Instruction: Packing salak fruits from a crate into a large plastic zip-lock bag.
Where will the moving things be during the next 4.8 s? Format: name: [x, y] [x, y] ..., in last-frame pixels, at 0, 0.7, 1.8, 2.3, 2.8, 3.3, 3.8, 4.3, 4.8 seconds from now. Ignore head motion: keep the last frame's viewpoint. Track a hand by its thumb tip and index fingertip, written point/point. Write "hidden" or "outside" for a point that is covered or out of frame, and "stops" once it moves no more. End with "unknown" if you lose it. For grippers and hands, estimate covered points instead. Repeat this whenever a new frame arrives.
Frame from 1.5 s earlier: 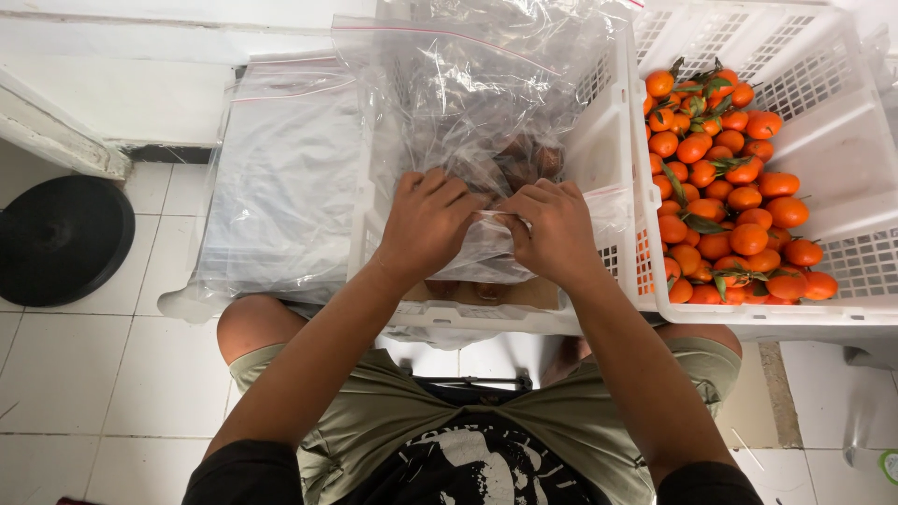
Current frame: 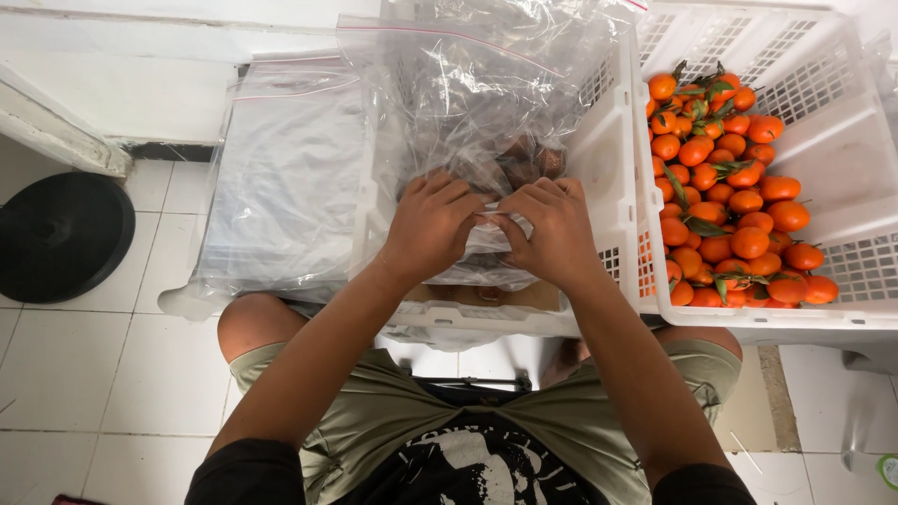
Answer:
left hand: [478, 214]/[478, 216] [476, 208]/[478, 212] [472, 198]/[465, 202] [472, 201]/[467, 204] [473, 204]/[469, 206] stops
right hand: [497, 214]/[500, 216] [504, 210]/[503, 209] [551, 179]/[547, 199] [554, 180]/[549, 199] [540, 184]/[539, 203] [529, 191]/[532, 205] [523, 196]/[525, 204] [524, 194]/[525, 194] [527, 191]/[527, 197]

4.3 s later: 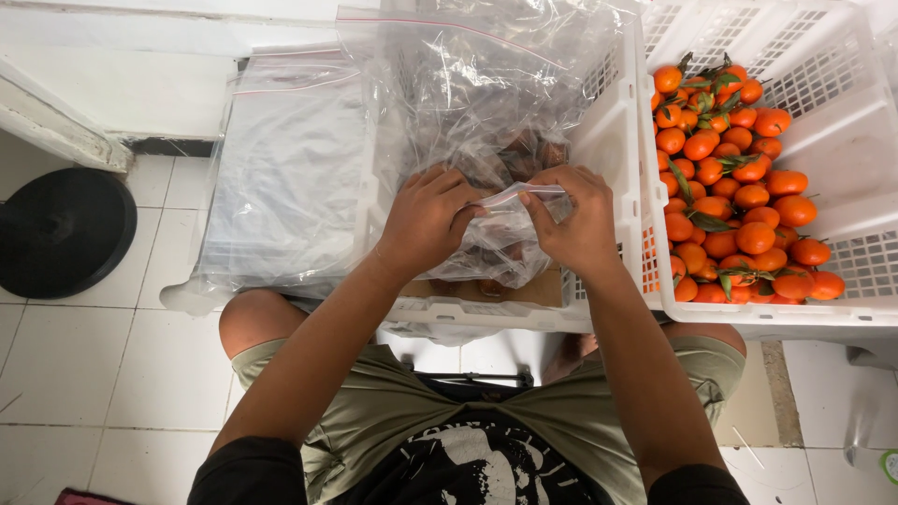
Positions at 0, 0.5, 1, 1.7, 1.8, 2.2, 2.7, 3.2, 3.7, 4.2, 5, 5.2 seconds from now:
left hand: [480, 205]/[474, 206] [478, 208]/[474, 207] [477, 210]/[473, 208] [473, 221]/[474, 215] stops
right hand: [526, 189]/[527, 189] [529, 186]/[529, 192] [523, 190]/[526, 192] [519, 197]/[521, 201] [517, 196]/[519, 201] [521, 198]/[521, 200] [519, 196]/[520, 202] [521, 194]/[518, 198] [516, 203]/[513, 208] stops

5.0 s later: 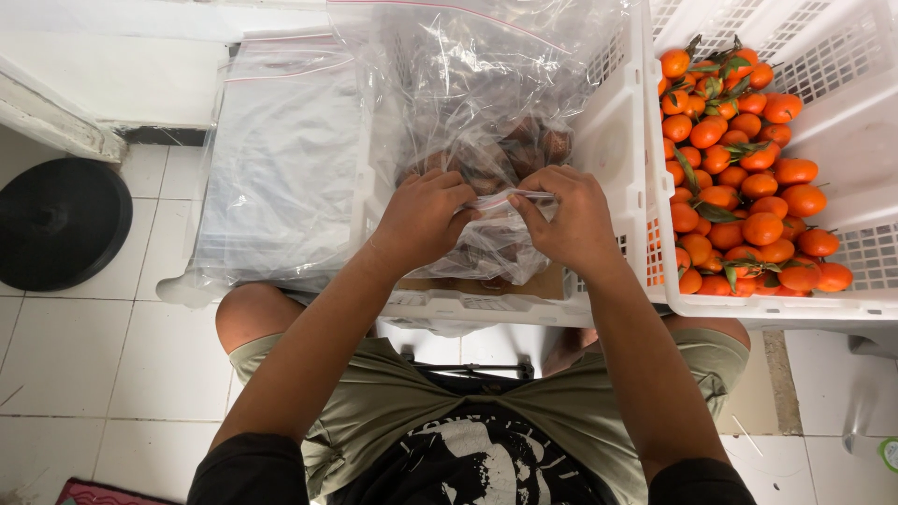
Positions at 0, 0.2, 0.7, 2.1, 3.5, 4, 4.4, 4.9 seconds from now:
right hand: [514, 193]/[516, 198] [514, 195]/[515, 200] [515, 196]/[514, 201] [525, 185]/[531, 193] [541, 171]/[550, 192] [538, 174]/[550, 201] [529, 180]/[545, 212] [526, 180]/[532, 202]

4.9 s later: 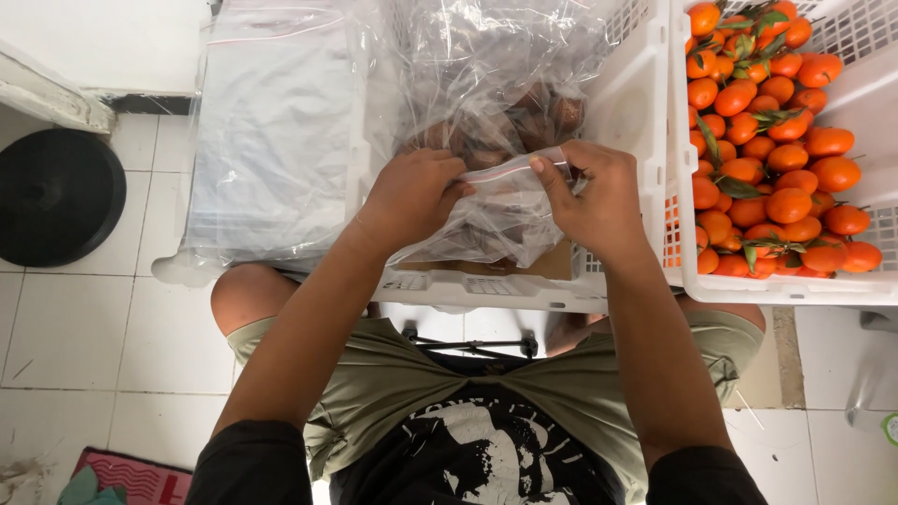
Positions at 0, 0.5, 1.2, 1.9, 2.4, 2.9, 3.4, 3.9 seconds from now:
clear zip-lock bag of salak fruits: [494, 215] [498, 211] [508, 200] [525, 167] [523, 155] [524, 132] [516, 106] [521, 100]
left hand: [466, 187]/[460, 189] [473, 179]/[469, 180] [477, 169]/[464, 176] [426, 115]/[422, 137] [445, 128]/[399, 93] [470, 182]/[475, 179] [445, 128]/[441, 143] [446, 173]/[450, 166]
right hand: [537, 153]/[542, 178] [549, 149]/[547, 166] [570, 131]/[570, 142] [626, 110]/[654, 95] [630, 113]/[618, 122] [634, 120]/[641, 103] [572, 147]/[581, 178] [598, 132]/[596, 154]

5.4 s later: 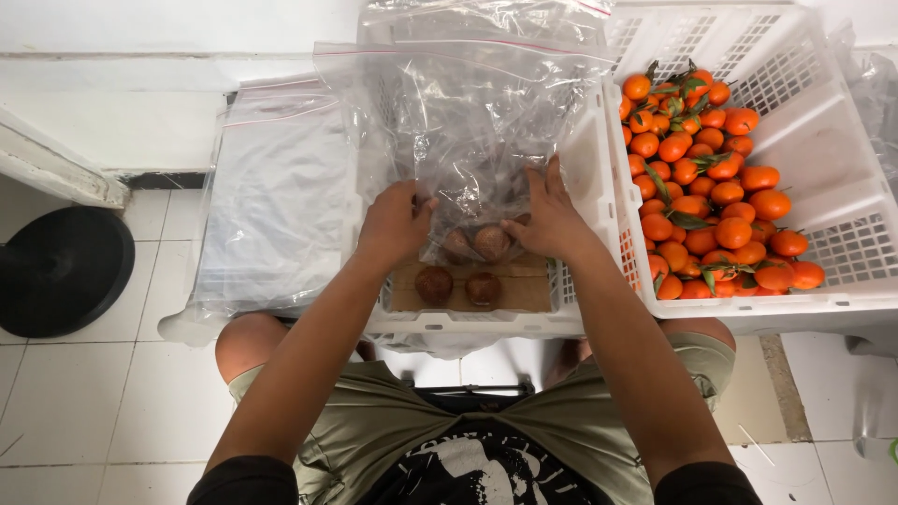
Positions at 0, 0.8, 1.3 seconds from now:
left hand: [431, 202]/[425, 206] [452, 220]/[444, 203] [453, 216]/[445, 204]
right hand: [503, 230]/[530, 173] [500, 213]/[503, 179] [493, 217]/[492, 189]

